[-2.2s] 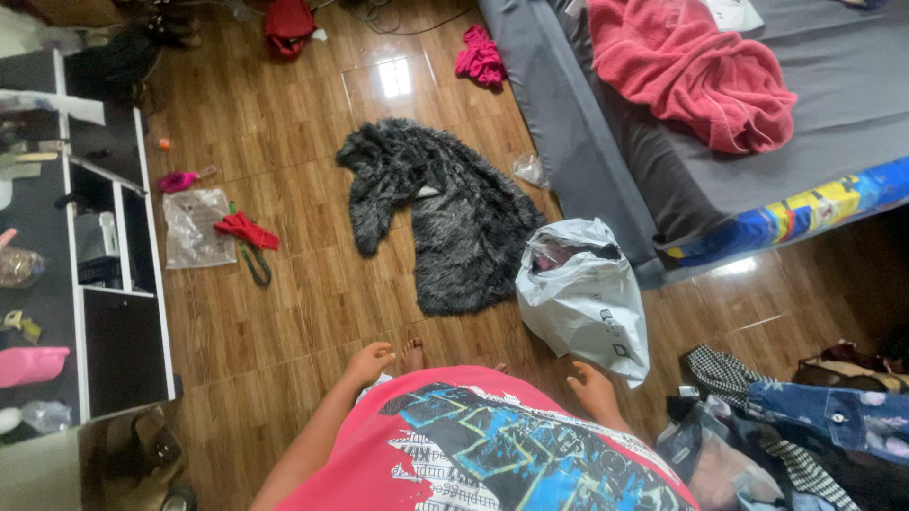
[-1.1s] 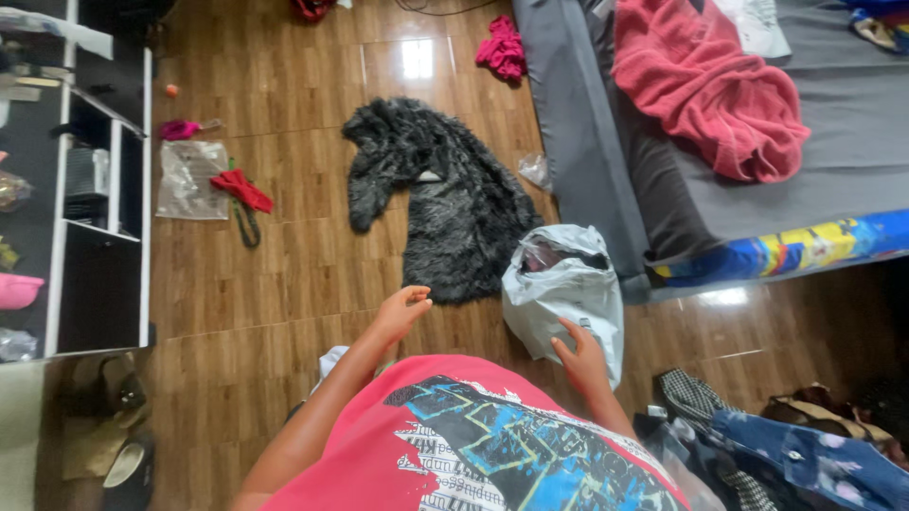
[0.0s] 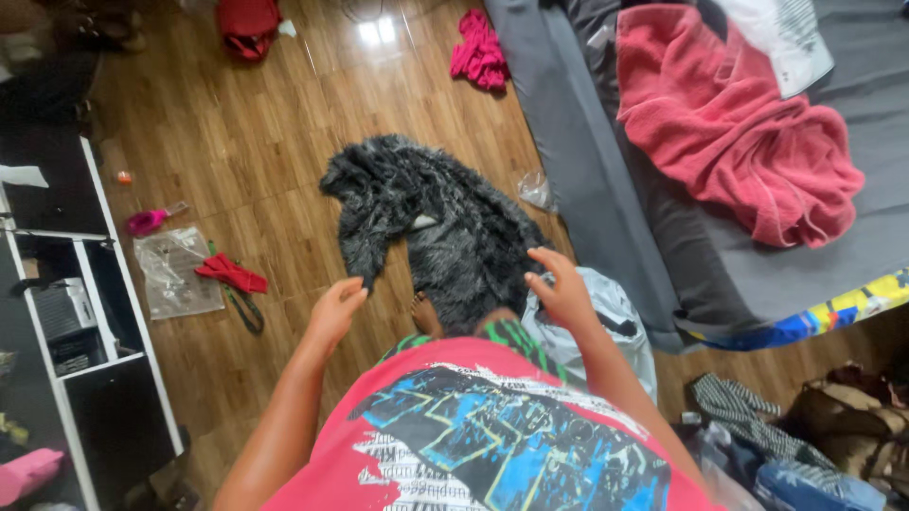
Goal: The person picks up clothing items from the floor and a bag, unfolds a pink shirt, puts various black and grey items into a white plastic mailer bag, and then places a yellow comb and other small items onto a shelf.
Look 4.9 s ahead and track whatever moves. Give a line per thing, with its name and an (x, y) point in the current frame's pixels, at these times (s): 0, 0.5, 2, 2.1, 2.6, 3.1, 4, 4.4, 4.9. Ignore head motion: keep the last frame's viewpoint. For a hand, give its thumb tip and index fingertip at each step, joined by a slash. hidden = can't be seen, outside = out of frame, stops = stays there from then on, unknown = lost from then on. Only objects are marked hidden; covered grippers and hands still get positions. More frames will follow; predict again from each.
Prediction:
bright pink shirt: (479, 53) (479, 53) (479, 53) (479, 53) (482, 44) (454, 56) (374, 26) outside outside
left hand: (364, 295)/(359, 282) (388, 147)/(386, 142) outside outside outside outside outside outside outside
right hand: (531, 279)/(533, 254) (546, 155)/(552, 140) outside outside outside outside outside outside outside

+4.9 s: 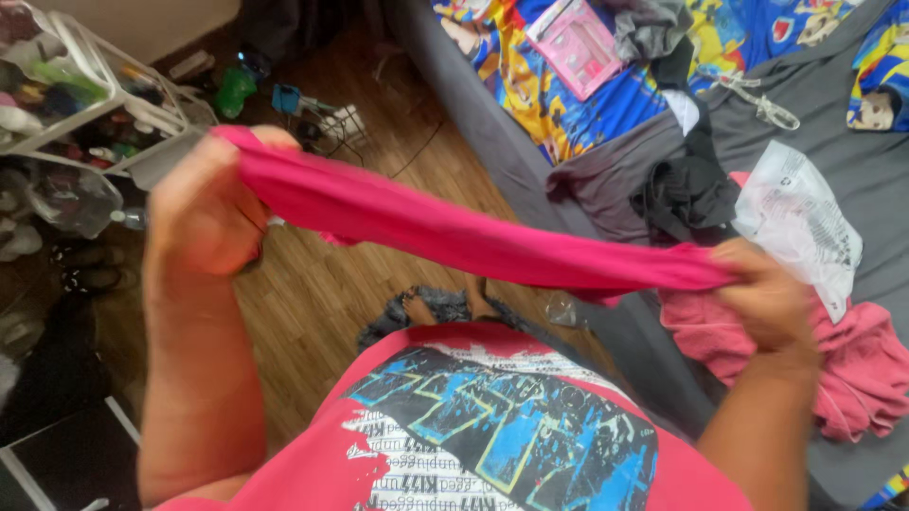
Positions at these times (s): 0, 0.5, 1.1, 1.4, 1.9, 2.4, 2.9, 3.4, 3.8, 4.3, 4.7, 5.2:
bright pink shirt: (462, 234) (498, 279) (501, 254) (543, 269) (663, 249) (618, 434) outside outside outside outside outside outside
left hand: (219, 138)/(279, 142) (382, 309)/(393, 312) (306, 218)/(331, 217) (405, 170)/(406, 185) (593, 300)/(617, 268) (609, 370)/(635, 391) outside outside outside outside outside outside
right hand: (678, 303)/(668, 287) (598, 296)/(585, 286) (645, 333)/(650, 324) (685, 272)/(681, 278) (633, 293)/(633, 281) (591, 500)/(593, 495) outside outside outside outside outside outside

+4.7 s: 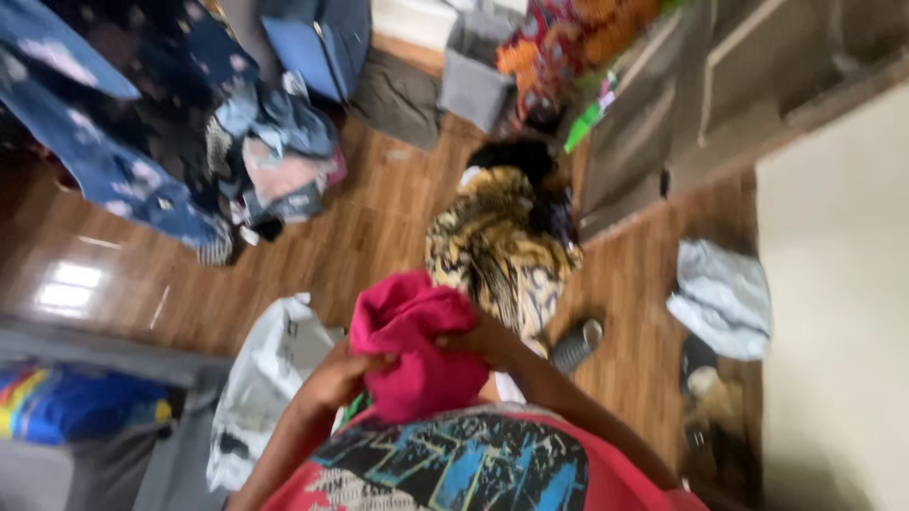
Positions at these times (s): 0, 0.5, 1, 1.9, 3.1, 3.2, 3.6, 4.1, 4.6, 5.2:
bright pink shirt: (418, 345) (446, 255) (451, 160) (465, 136) hidden hidden hidden hidden hidden hidden
large white plastic mailer bag: (267, 383) (267, 383) (267, 383) (267, 383) (267, 383) (267, 383) outside outside outside outside
left hand: (383, 353)/(392, 320) (305, 304)/(309, 290) (308, 360)/(313, 343) outside outside outside outside outside outside outside
right hand: (441, 339)/(427, 303) (463, 249)/(460, 239) (479, 154)/(476, 145) (387, 392)/(388, 396) outside outside outside outside outside (188, 468)/(195, 459)

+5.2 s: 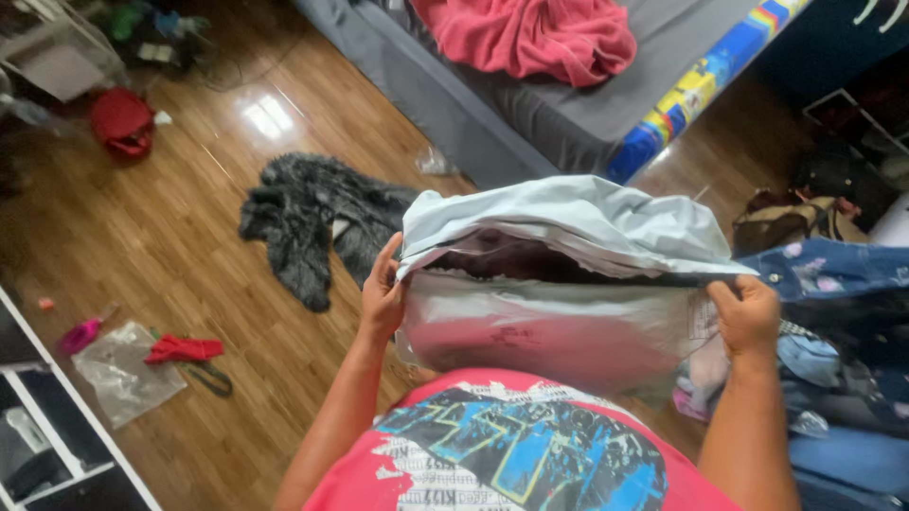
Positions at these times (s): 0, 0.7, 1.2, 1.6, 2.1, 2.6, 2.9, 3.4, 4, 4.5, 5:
large white plastic mailer bag: (561, 284) (560, 294) (512, 263) (500, 262) (473, 295) (403, 311) (408, 325) (452, 316) (675, 332) (837, 257) (828, 172)
left hand: (413, 267)/(401, 238) (464, 305)/(478, 292) (436, 263)/(433, 259) (476, 289)/(488, 271) (408, 224)/(389, 202) (443, 359)/(374, 314) (441, 327)/(442, 318) (438, 325)/(449, 314) (632, 347)/(643, 342) (800, 210)/(786, 198) (752, 161)/(756, 161)
right hand: (709, 281)/(705, 284) (584, 287)/(600, 264) (590, 310)/(603, 266) (538, 244)/(539, 205) (513, 250)/(518, 223) (470, 277)/(475, 240) (467, 254)/(463, 215) (514, 321)/(527, 250) (687, 289)/(684, 248) (748, 288)/(738, 253) (858, 187)/(853, 164)

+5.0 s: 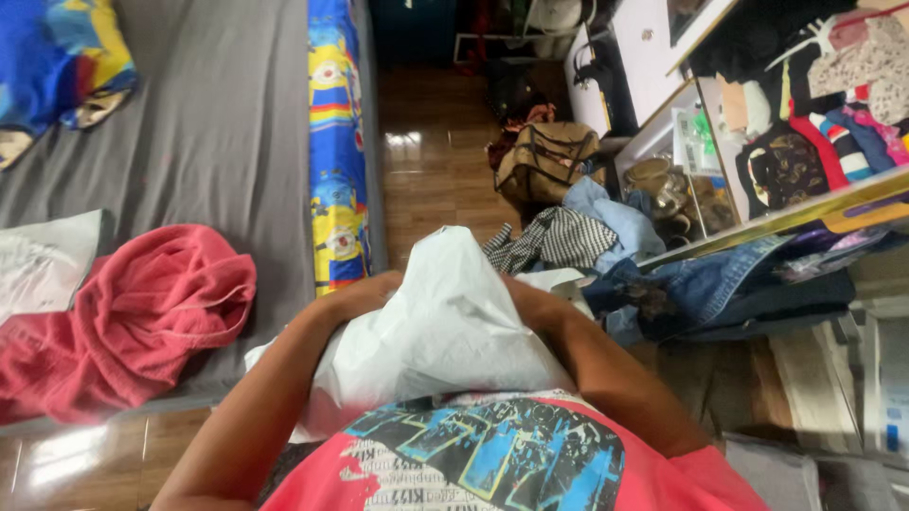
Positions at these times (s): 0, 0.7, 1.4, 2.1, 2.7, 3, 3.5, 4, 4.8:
large white plastic mailer bag: (433, 334) (397, 188) outside outside outside outside outside outside outside
left hand: (407, 311)/(418, 288) (394, 196)/(407, 199) outside outside outside outside outside outside outside
right hand: (475, 299)/(463, 268) (440, 171)/(437, 125) (487, 23)/(489, 16) outside outside outside outside outside outside

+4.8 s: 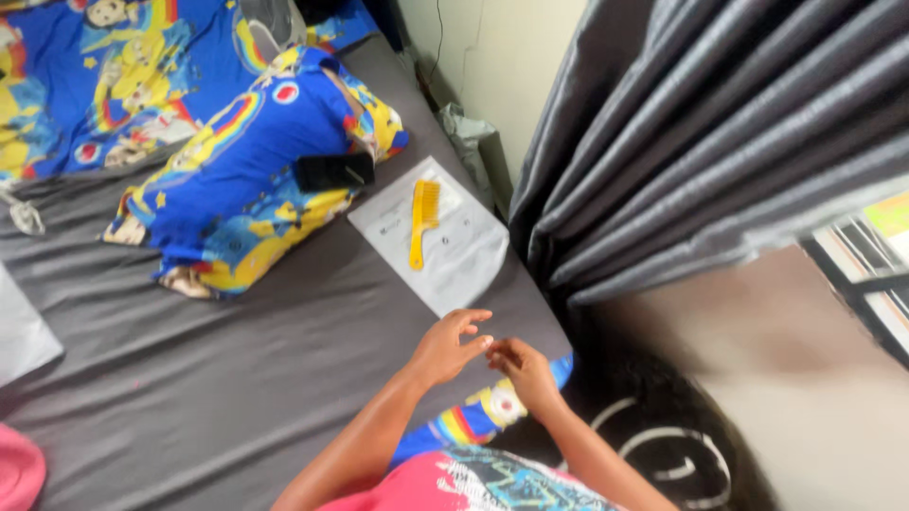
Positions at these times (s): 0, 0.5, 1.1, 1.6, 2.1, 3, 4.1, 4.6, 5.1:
coral pink towel: (17, 471) (17, 471) (17, 471) (17, 471) (17, 471) outside outside outside hidden
left hand: (487, 342)/(486, 314) outside/(592, 476) outside outside outside outside outside unknown
right hand: (493, 356)/(489, 348) (629, 481)/(621, 471) (487, 487)/(484, 480) outside outside outside outside outside unknown

